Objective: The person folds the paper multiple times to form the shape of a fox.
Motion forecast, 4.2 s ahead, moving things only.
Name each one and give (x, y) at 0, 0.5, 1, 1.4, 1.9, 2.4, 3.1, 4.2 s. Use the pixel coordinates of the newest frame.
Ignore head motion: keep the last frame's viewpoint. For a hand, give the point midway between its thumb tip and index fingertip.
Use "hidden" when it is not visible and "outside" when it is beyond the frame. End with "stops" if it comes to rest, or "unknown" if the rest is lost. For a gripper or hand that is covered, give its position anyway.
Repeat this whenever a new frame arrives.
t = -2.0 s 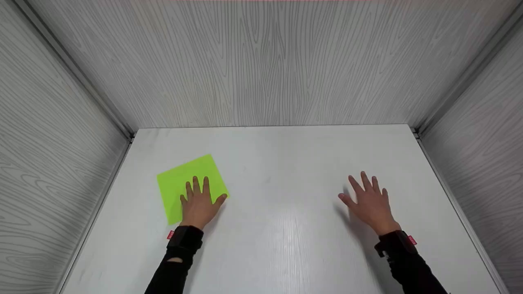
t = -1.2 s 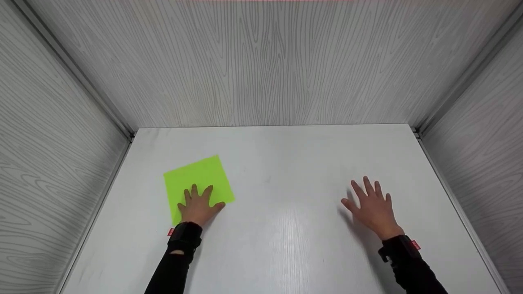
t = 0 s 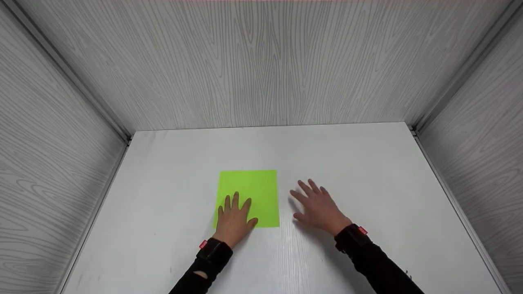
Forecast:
lime green origami paper: (248, 198) (248, 199) (261, 197) (265, 198) (268, 197) (276, 197) (293, 201) (289, 203)
left hand: (249, 205) (248, 206) (252, 204) (256, 205) (256, 205) (260, 206) (271, 208) (272, 211)
right hand: (290, 199) (266, 208) (274, 215) (269, 203) (272, 202) (280, 202) (295, 207) (291, 210)

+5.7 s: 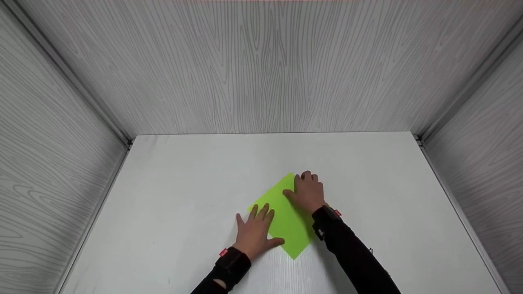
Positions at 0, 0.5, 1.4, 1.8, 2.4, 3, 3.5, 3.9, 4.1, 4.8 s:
right hand: (287, 182) (285, 183) (288, 174) (288, 183) (289, 195) (292, 204) (293, 214) (292, 220) stops

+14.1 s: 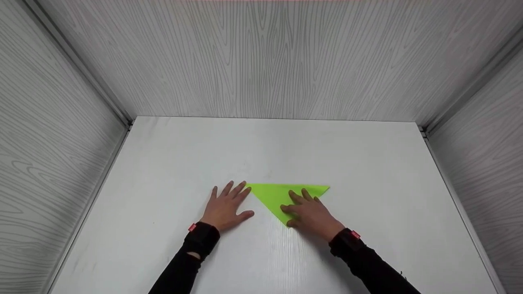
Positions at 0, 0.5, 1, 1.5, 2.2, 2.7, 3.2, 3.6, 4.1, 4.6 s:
left hand: (248, 197) (260, 194) (272, 197) stops
right hand: (281, 212) (281, 212) (281, 212) (281, 212) (281, 183) (276, 182) (277, 182) (280, 180) (283, 180) (303, 180)

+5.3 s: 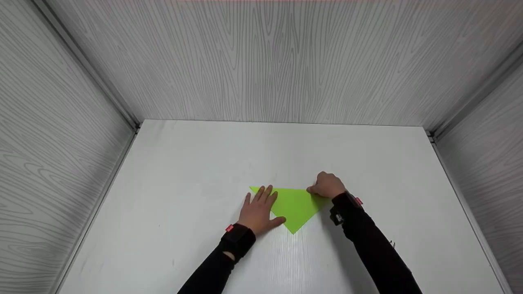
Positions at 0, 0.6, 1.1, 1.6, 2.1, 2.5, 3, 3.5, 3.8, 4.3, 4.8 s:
right hand: (310, 186) (329, 188) (340, 191) (330, 184) (309, 193) stops

